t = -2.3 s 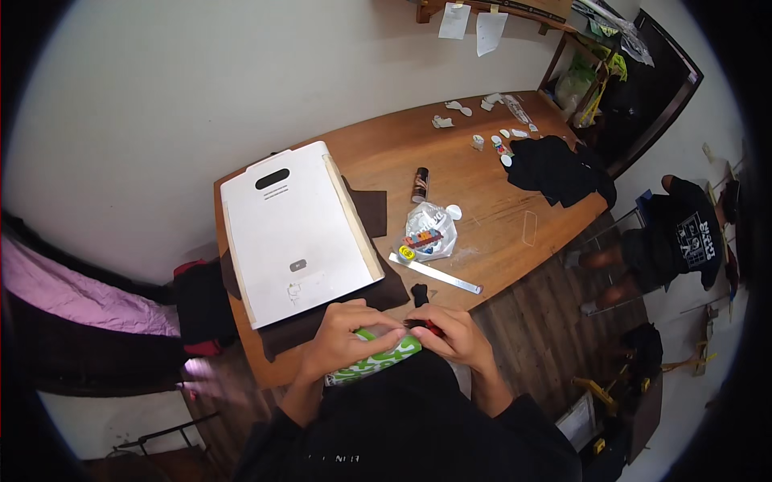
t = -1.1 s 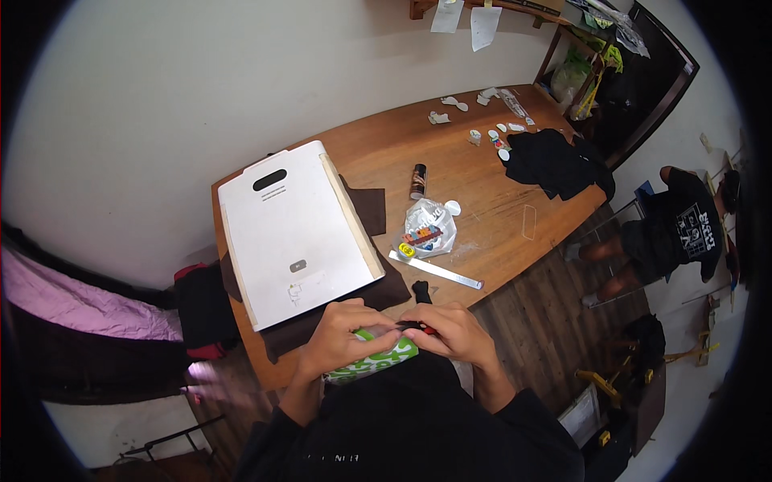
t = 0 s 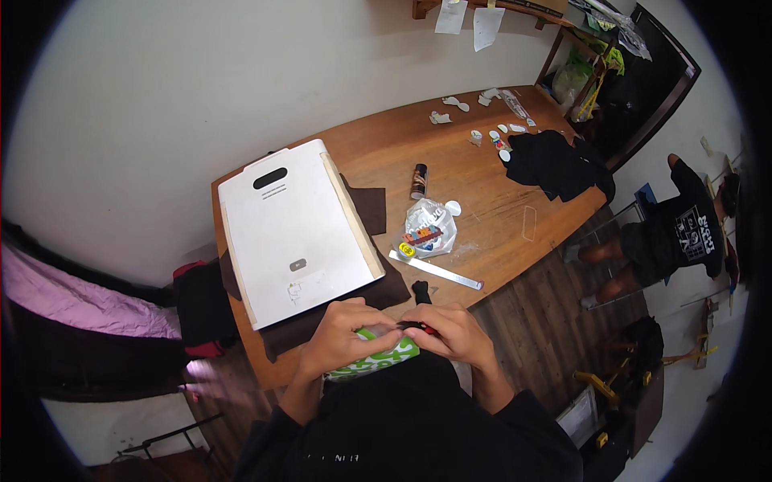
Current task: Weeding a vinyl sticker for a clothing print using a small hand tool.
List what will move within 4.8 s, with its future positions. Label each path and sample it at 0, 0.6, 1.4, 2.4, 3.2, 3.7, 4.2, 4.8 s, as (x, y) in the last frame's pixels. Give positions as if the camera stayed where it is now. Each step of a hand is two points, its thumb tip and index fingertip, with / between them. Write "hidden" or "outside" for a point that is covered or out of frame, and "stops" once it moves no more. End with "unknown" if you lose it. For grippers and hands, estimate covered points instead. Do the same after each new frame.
green and white lettered vinyl sticker sheet: (375, 358) (376, 359) (376, 357) (362, 337) (365, 338) (369, 330) stops
small red and black snips: (420, 327) (424, 329) (425, 328) (407, 314) (408, 311) (422, 298) (414, 303) (415, 304)
left hand: (393, 335)/(390, 325) (396, 339)/(393, 330) (396, 337)/(394, 327) (374, 312)/(373, 303) (377, 311)/(378, 301) (375, 300)/(375, 293) stops
right hand: (404, 331)/(401, 319) (407, 334)/(406, 323) (403, 332)/(404, 321) (388, 317)/(386, 298) (388, 315)/(389, 300) (401, 304)/(400, 286) (393, 307)/(391, 292) (391, 307)/(391, 293)

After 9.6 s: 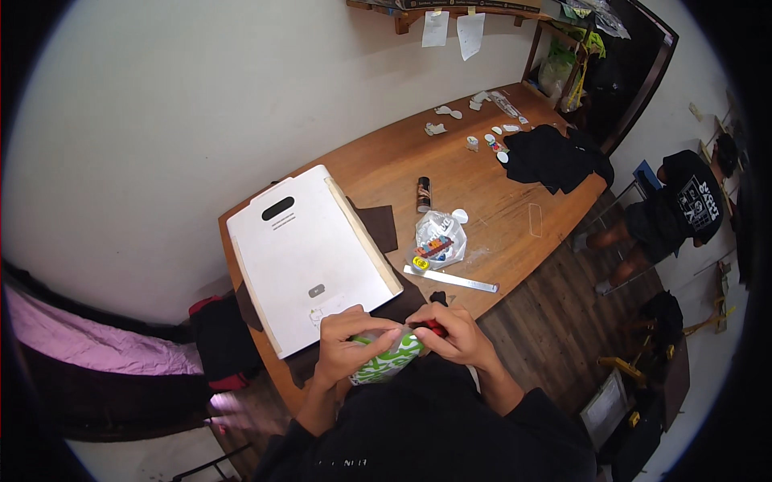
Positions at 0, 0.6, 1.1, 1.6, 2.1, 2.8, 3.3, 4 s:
green and white lettered vinyl sticker sheet: (386, 358) (386, 360) (385, 359) (374, 358) (363, 357) (378, 382) (379, 386) (379, 377)
small red and black snips: (431, 327) (429, 330) (427, 330) (418, 324) (407, 328) (423, 353) stops
right hand: (409, 336)/(406, 322) (406, 337)/(405, 325) (406, 340)/(405, 323) (397, 330)/(396, 317) (385, 336)/(385, 321) (399, 360)/(400, 345) (400, 364)/(401, 349) (401, 356)/(404, 344)

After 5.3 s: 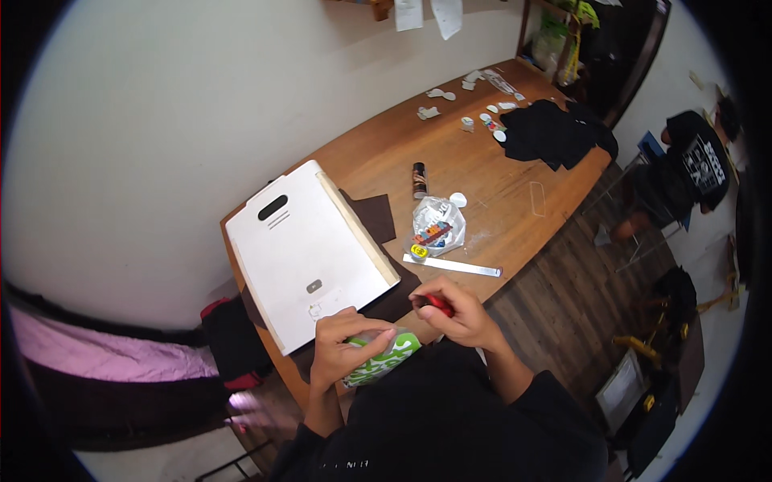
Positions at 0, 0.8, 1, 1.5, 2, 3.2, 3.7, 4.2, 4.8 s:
green and white lettered vinyl sticker sheet: (381, 357) (431, 329) (429, 321) (424, 315) (407, 318) (385, 308) (343, 298) (354, 312) (318, 317)
small red and black snips: (435, 304) (468, 263) (457, 255) (447, 255) (458, 275) (461, 270) (444, 277) (425, 286) (418, 301)
left hand: (383, 330)/(382, 323) (441, 298)/(436, 289) (440, 288)/(434, 280) (418, 290)/(411, 280) (341, 295)/(336, 288) (292, 335)/(311, 307) (380, 328)/(353, 302) (385, 328)/(348, 301) (364, 324)/(336, 303)
right hand: (415, 312)/(410, 296) (465, 271)/(453, 260) (456, 261)/(444, 252) (443, 280)/(422, 257) (445, 302)/(436, 289) (434, 279)/(433, 270) (414, 277)/(411, 267) (414, 283)/(402, 265) (415, 307)/(404, 291)

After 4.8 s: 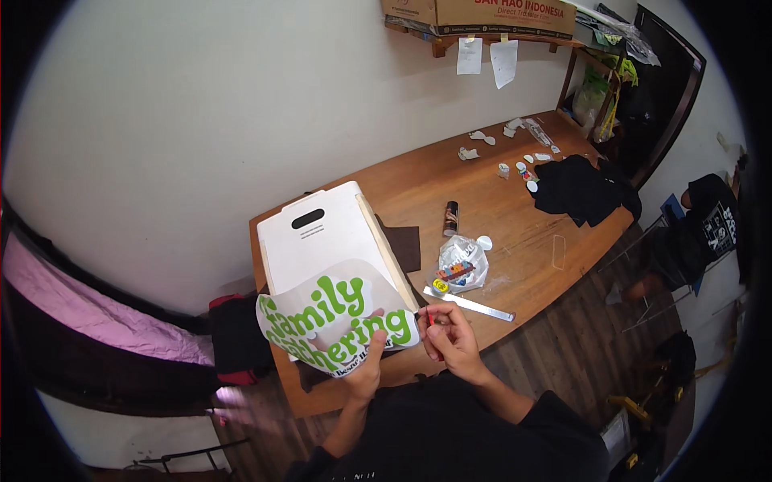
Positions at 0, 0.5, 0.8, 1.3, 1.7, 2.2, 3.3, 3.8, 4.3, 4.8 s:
green and white lettered vinyl sticker sheet: (334, 319) (335, 316) (348, 317) (432, 294) (428, 347) (413, 359) (388, 345) (401, 360) (396, 372) (393, 375)
small red and black snips: (431, 321) (437, 333) (456, 316) (474, 291) (442, 302) (456, 329) (490, 332) (444, 338) (424, 352) (424, 358)
left hand: (376, 333)/(354, 309) (373, 329)/(345, 304) (343, 330)/(328, 308) (308, 333)/(281, 297) (411, 333)/(398, 285) (395, 324)/(393, 320) (327, 310)/(329, 308) (366, 333)/(366, 333) (384, 353)/(382, 351) (387, 355)/(382, 356)
right hand: (427, 325)/(418, 309) (408, 332)/(409, 323) (432, 313)/(433, 312) (462, 274)/(461, 273) (422, 292)/(418, 298) (423, 341)/(420, 329) (456, 350)/(454, 330) (424, 348)/(422, 325) (408, 360)/(403, 338) (408, 365)/(404, 344)

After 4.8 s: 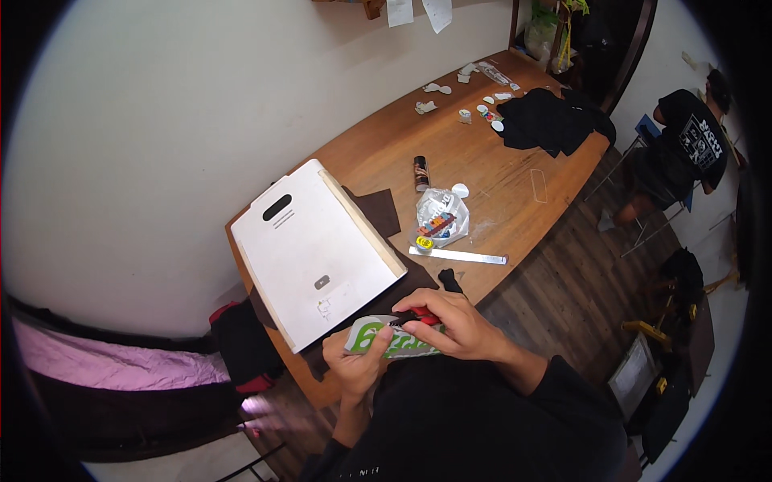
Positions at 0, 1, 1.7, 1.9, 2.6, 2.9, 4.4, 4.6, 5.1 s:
green and white lettered vinyl sticker sheet: (393, 341) (389, 342) (393, 342) (392, 342) (389, 337) (388, 336) stops
small red and black snips: (419, 317) (422, 325) (420, 322) (419, 322) (415, 317) (414, 315) (404, 308) stops
right hand: (404, 327)/(395, 307) (405, 336)/(403, 308) (404, 333)/(400, 310) (403, 333)/(398, 309) (400, 330)/(393, 306) (397, 327)/(391, 303) (387, 320)/(383, 294) stops

